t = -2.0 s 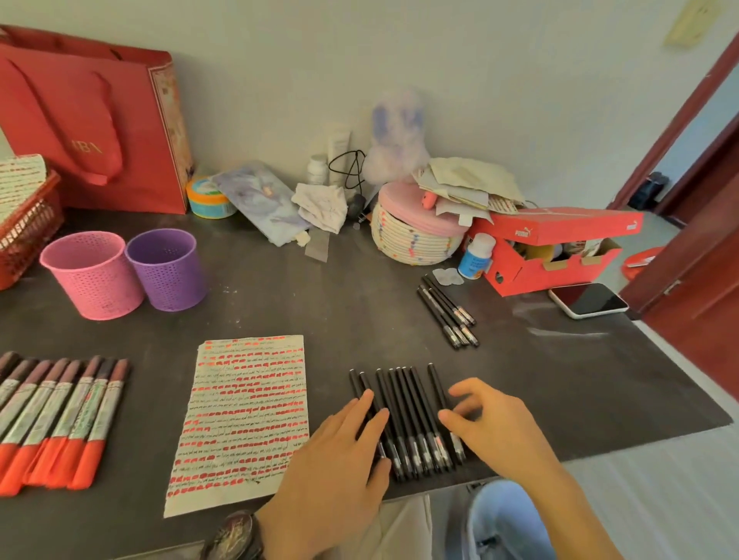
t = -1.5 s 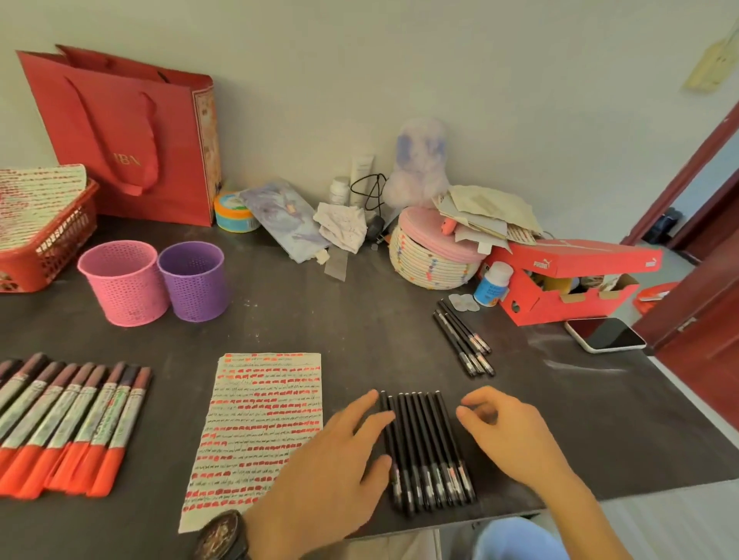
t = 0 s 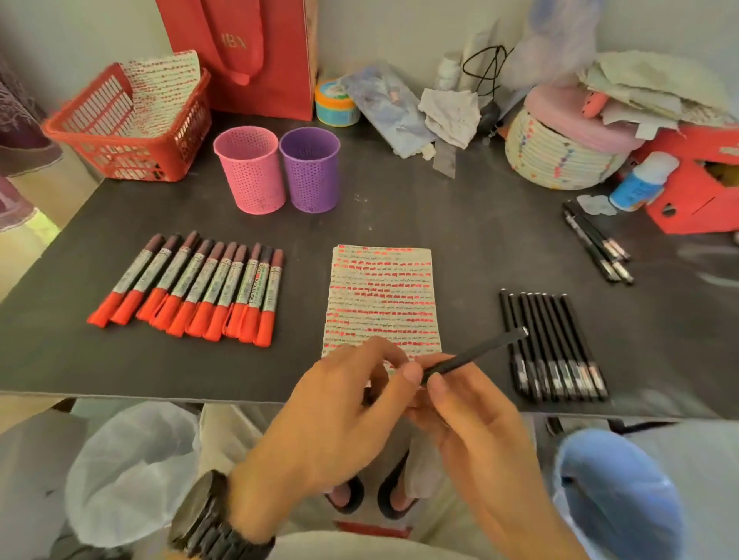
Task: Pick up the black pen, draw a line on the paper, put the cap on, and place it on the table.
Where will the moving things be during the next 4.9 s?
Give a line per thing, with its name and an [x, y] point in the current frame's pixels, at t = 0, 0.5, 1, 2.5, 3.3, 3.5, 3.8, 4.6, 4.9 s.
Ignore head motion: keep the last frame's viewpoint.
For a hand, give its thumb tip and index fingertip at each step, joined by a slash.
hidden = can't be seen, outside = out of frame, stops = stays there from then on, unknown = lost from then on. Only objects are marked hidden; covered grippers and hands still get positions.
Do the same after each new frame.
black gel pen: [453, 363] [470, 438] [512, 348] [489, 345] [518, 350] [525, 351] [541, 366] [490, 381] [559, 353]
left hand: [417, 370]/[415, 374] [450, 450]/[411, 486] [426, 374]/[395, 330] [422, 376]/[391, 333] [381, 335]/[387, 347] [403, 351]/[414, 335] [414, 355]/[412, 325] [444, 395]/[441, 368] [456, 378]/[458, 325]
right hand: [425, 377]/[406, 360] [462, 425]/[434, 435] [464, 320]/[464, 335] [446, 338]/[458, 364] [496, 333]/[483, 341] [506, 337]/[487, 341] [512, 352]/[489, 351] [469, 372]/[450, 376] [527, 358]/[515, 347]

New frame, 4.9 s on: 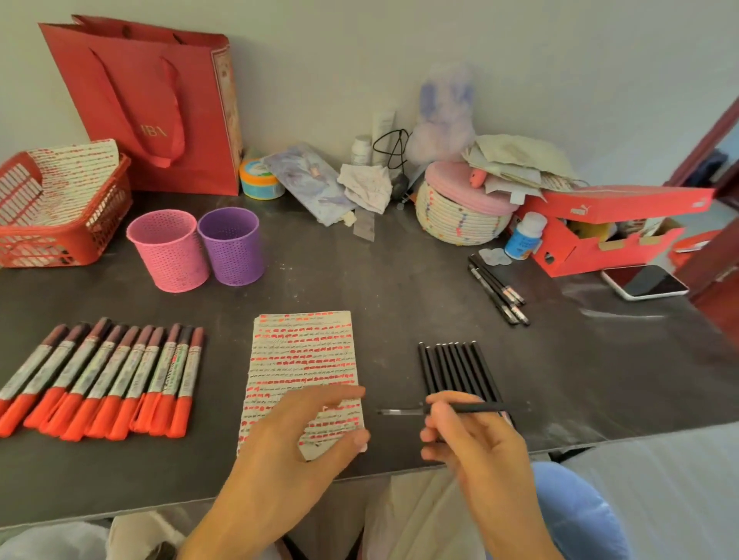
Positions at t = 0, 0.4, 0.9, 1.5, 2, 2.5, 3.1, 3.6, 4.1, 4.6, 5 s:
black gel pen: [445, 409] [531, 380] [501, 389] stops
clear-barrel gel pen: [492, 294] [492, 294] [492, 294] [492, 294] [484, 285] [382, 365] [377, 491] [403, 481] [428, 401] [425, 405] [418, 404]
left hand: [363, 445]/[364, 391] [302, 400]/[305, 384] [299, 400]/[304, 379] [300, 403]/[306, 381] [300, 397]/[307, 375] [295, 392]/[302, 371] [334, 515]/[339, 523] [370, 522]/outside [353, 430]/[324, 405] [359, 443]/[329, 419] [359, 442]/[327, 418]
right hand: [425, 415]/[419, 403] [512, 386]/[525, 376] [497, 375]/[498, 372] [496, 302]/[503, 291] [486, 299]/[497, 292] [366, 388]/[363, 378] [341, 491]/[331, 505] [368, 480]/[363, 503] [387, 374]/[386, 390] [384, 397]/[398, 421] [377, 397]/[390, 420]

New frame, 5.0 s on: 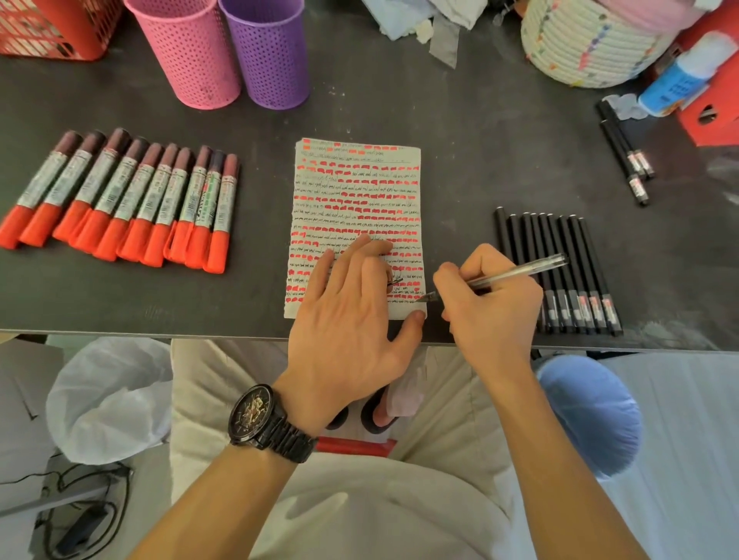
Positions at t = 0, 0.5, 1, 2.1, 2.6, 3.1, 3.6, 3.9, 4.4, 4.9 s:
clear-barrel gel pen: [494, 278] [494, 279] [496, 277] [556, 271] [565, 247] [649, 249] [610, 271] stops
black gel pen: [624, 163] [624, 163] [624, 163] [624, 163] [624, 163] [624, 163] [624, 163] [617, 169] [507, 272] [477, 349]
left hand: [417, 309]/[382, 278] [419, 310]/[384, 277] [419, 311]/[385, 278] [417, 268]/[416, 232] [471, 279]/[477, 221] [373, 237]/[368, 202] [369, 239]/[365, 205] [355, 235]/[362, 199] [458, 318]/[463, 288] [418, 362]/[384, 385]
right hand: [446, 263]/[458, 291] [448, 263]/[458, 291] [453, 262]/[463, 291] [505, 260]/[492, 258] [529, 241]/[512, 232] [643, 256]/[637, 253] [637, 192]/[650, 194] [624, 187]/[648, 185] [442, 315]/[440, 289] [416, 340]/[417, 356]

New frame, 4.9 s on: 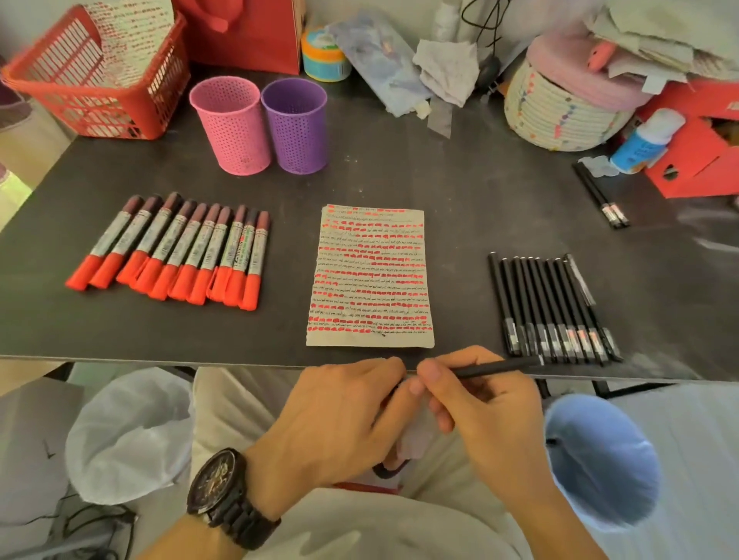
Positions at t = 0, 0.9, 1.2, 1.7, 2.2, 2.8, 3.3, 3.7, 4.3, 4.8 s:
black gel pen: [473, 371] [501, 318] [491, 315] [489, 316] [516, 313] [493, 317] [575, 289] [610, 308] stops
black gel pen: [597, 195] [597, 195] [597, 195] [597, 195] [597, 195] [597, 195] [597, 195] [597, 195] [591, 190] [585, 175]
paper with red and black marks: [372, 274] [372, 274] [372, 274] [372, 274] [372, 274] [372, 274] [372, 274] [387, 275] [389, 271] [387, 268]
left hand: [423, 381]/[395, 406] [420, 340]/[389, 304] [420, 341]/[388, 306] [420, 340]/[389, 305] [380, 298]/[382, 321] [424, 324]/[435, 307] [443, 319]/[449, 259] [392, 294]/[388, 259] [399, 289]/[388, 249] [376, 276]/[381, 246]
right hand: [421, 362]/[423, 377] [455, 296]/[463, 330] [446, 303]/[457, 332] [448, 307]/[460, 334] [489, 289]/[468, 302] [468, 305]/[455, 316] [577, 269]/[535, 295] [597, 287]/[621, 305] [595, 208]/[616, 200] [580, 197]/[562, 204]

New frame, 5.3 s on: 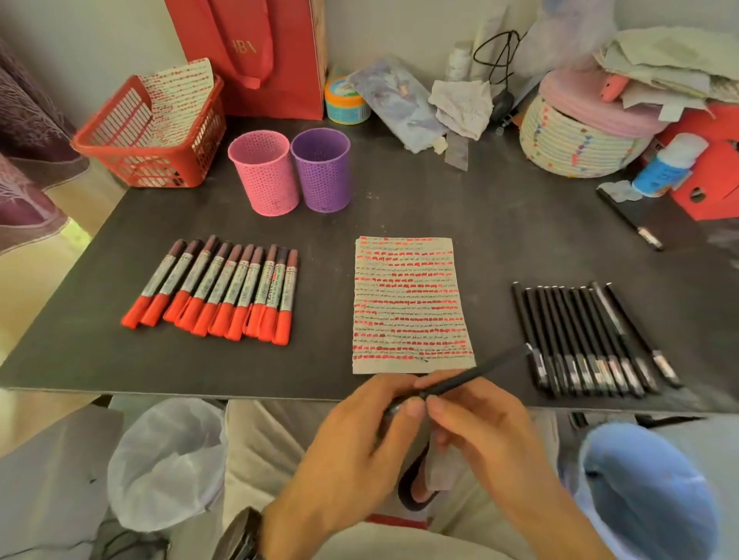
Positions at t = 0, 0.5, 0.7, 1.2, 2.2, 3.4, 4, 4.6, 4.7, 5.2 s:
black gel pen: [460, 379] [481, 406] [579, 348] [499, 326] [495, 327] [521, 335] [526, 344] [686, 287] [674, 311] [653, 339]
left hand: [420, 400]/[430, 383] [460, 430]/[406, 444] [438, 371]/[400, 362] [440, 363]/[397, 323] [441, 361]/[398, 324] [436, 345]/[437, 333] [463, 353]/[466, 341] [406, 330]/[399, 310] [406, 331]/[400, 315] [403, 339]/[400, 313]
right hand: [430, 403]/[413, 383] [480, 383]/[456, 403] [537, 311]/[538, 350] [449, 319]/[461, 346] [452, 322]/[465, 347] [496, 317]/[478, 330] [488, 332]/[477, 349] [662, 283]/[675, 311] [663, 309]/[665, 321] [649, 261]/[664, 265]

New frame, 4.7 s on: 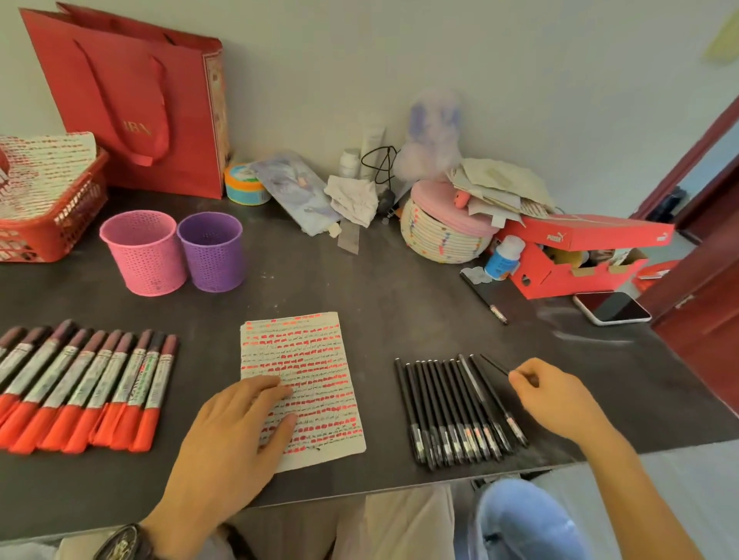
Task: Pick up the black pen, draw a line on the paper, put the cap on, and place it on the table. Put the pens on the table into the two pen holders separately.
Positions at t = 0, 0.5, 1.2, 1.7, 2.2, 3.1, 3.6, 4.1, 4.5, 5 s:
black gel pen: [515, 378] [505, 404] stops
black gel pen: [484, 298] [484, 298] [462, 289] [363, 434] [403, 409] [370, 413] [375, 409] [383, 410] [396, 422] [543, 365]
left hand: [290, 420]/[288, 400] [290, 427]/[288, 398] [281, 418]/[286, 385] [327, 470]/[321, 487] [334, 458]/[293, 450] [322, 458]/[281, 419] [321, 457]/[282, 422] [302, 435]/[308, 427] [344, 439]/[330, 462] [457, 396]/[402, 389]
right hand: [509, 376]/[513, 386] [496, 335]/[507, 338] [464, 304]/[470, 294] [323, 451]/[316, 453] [378, 392]/[376, 405] [332, 413]/[340, 433] [332, 404]/[343, 427] [359, 396]/[343, 415] [353, 426]/[344, 438] [523, 368]/[521, 382]

